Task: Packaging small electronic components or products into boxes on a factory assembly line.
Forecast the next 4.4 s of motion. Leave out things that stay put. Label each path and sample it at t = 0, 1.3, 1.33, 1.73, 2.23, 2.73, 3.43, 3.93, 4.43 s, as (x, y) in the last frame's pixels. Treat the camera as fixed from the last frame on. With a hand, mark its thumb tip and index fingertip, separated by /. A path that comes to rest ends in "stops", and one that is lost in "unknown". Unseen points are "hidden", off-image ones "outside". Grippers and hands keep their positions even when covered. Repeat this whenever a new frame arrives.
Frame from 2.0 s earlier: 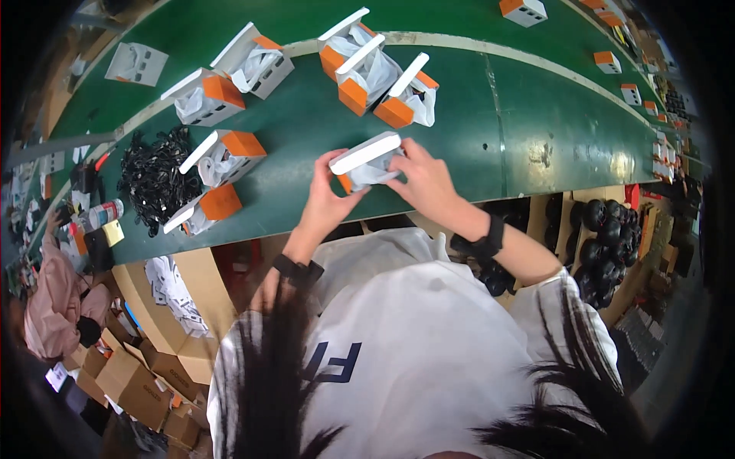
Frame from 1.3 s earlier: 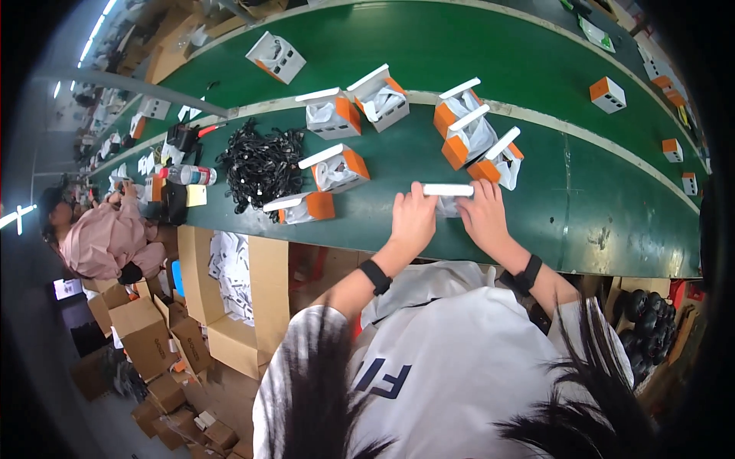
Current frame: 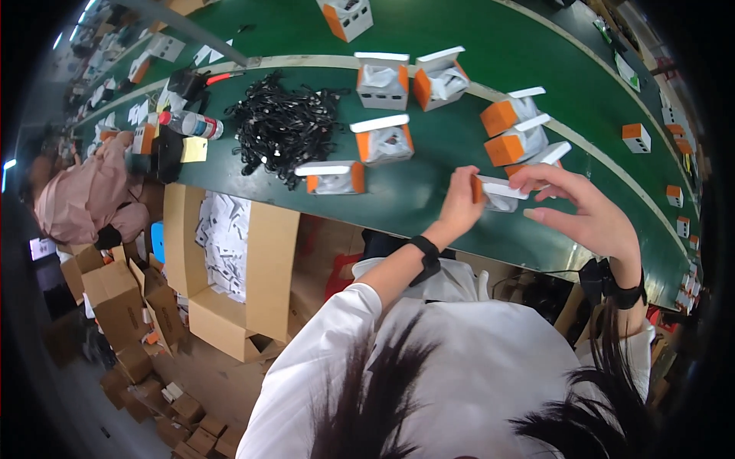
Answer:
coiled black cable: hidden (282, 160) (295, 174) (497, 234) (490, 209) (481, 184) (481, 181) (500, 186) hidden
left hand: (482, 198)/(475, 171) (296, 169)/(295, 162) (311, 177)/(311, 167) (481, 222)/(486, 203) (473, 180)/(481, 172) (471, 182)/(482, 167) (469, 184)/(476, 165) (475, 203)/(477, 187) (477, 190)/(475, 178)
right hand: (531, 216)/(515, 175) (438, 247)/(439, 215) (435, 241)/(436, 202) (498, 214)/(493, 210) (489, 202)/(493, 187) (490, 195)/(486, 178) (486, 192)/(485, 184) (506, 198)/(504, 183) (499, 206)/(498, 193)

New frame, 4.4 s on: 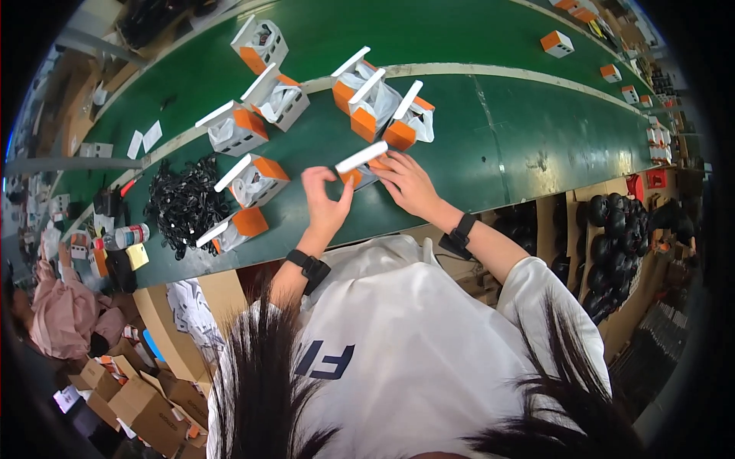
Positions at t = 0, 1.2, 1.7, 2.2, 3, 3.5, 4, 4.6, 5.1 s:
orange and white product box: (363, 166) (389, 185) (474, 22) (528, 33) stops
orange and white product box: (261, 45) (261, 45) (261, 45) (261, 45) outside (345, 73) (279, 261) (196, 262) (199, 224)
coiled black cable: (168, 103) (168, 103) (168, 103) (168, 103) (168, 103) (168, 103) (168, 103) (207, 76) (116, 89)
left hand: (350, 180)/(343, 171) (352, 201)/(350, 180) (304, 293)/(297, 288) (302, 339)/(299, 339) (305, 312)/(297, 312) (418, 176)/(315, 99) (278, 306)/(276, 270) (187, 253)/(197, 229) (216, 237)/(229, 198)
right hand: (385, 181)/(378, 169) (408, 202)/(396, 166) (481, 24)/(487, 9) (411, 25)/(405, 11) (339, 20)/outside (430, 154)/(358, 84) (279, 49)/(277, 37) (242, 75)/(240, 69) (191, 65)/(191, 69)

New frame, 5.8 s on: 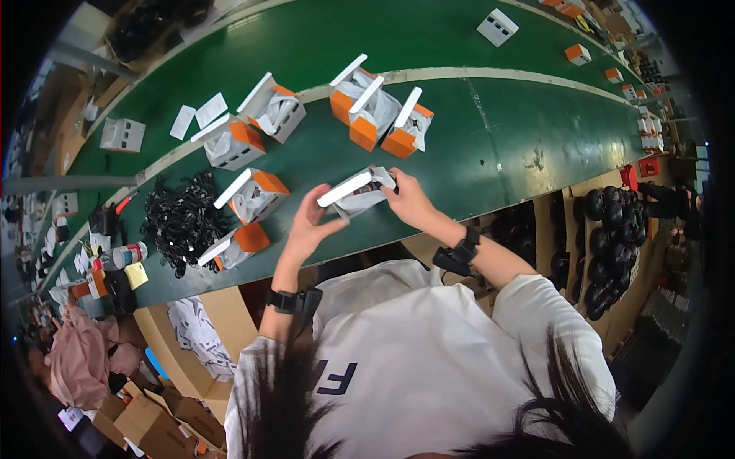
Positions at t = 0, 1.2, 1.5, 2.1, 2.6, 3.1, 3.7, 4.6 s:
orange and white product box: (358, 193) (335, 172) (340, 173) (343, 162) (342, 166) (340, 164) (341, 166) (346, 164)
coiled black cable: (380, 181) hidden hidden hidden (348, 168) (343, 171) (347, 165) (351, 160)
left hand: (345, 224)/(326, 186) (323, 180)/(316, 169) (339, 168)/(332, 164) (334, 186)/(331, 175) (352, 182)/(345, 179) (350, 184)/(343, 171) (348, 182)/(341, 172) (355, 180)/(351, 167)
right hand: (382, 186)/(386, 178) (351, 179)/(349, 161) (335, 151)/(334, 153) (362, 176)/(350, 156) (358, 168)/(356, 165) (353, 169)/(351, 165) (355, 171)/(360, 162) (384, 191)/(374, 175)

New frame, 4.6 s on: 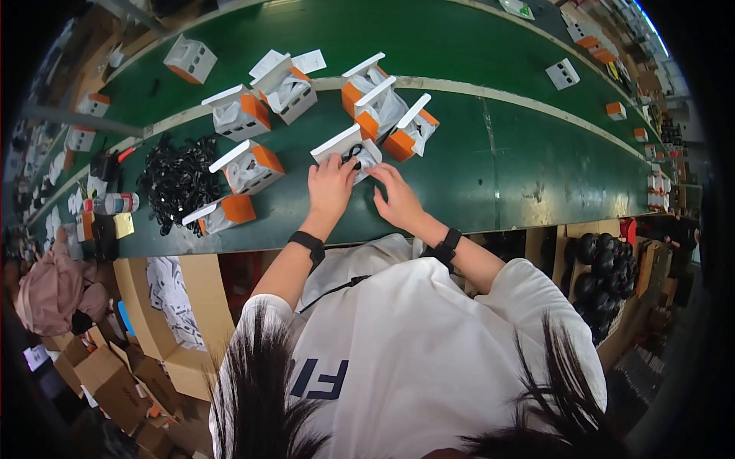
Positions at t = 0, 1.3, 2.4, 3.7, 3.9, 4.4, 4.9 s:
orange and white product box: (348, 156) (346, 162) (351, 169) (345, 175) (351, 176) (509, 83) (490, 54)
left hand: (354, 173)/(353, 161) (346, 182)/(340, 169) (343, 193)/(339, 175) (338, 193)/(341, 181) (334, 196)/(335, 183) (287, 268)/(282, 257) (287, 283)/(284, 276)
right hand: (379, 190)/(372, 172) (370, 176)/(363, 161) (370, 179)/(358, 164) (364, 191)/(341, 167) (363, 190)/(351, 170) (517, 95)/(516, 69) (503, 67)/(501, 47)

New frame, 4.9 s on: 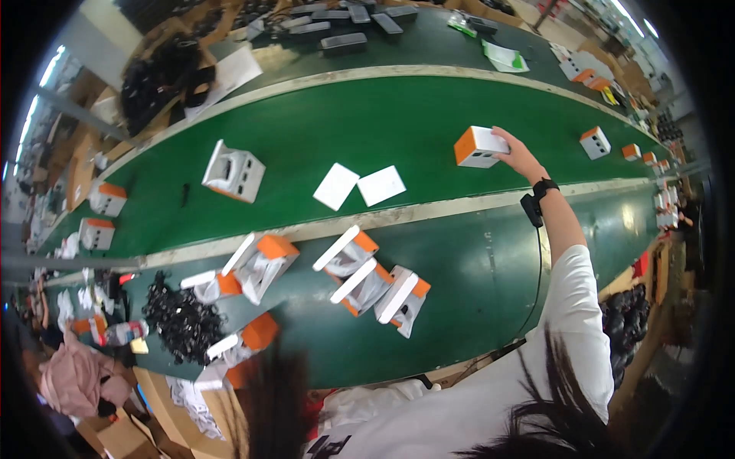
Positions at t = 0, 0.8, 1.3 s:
white paper leaflet: (381, 185) (388, 189) (353, 195)
right hand: (497, 157)/(493, 132) (393, 202)/(390, 192) (366, 203)/(363, 190)

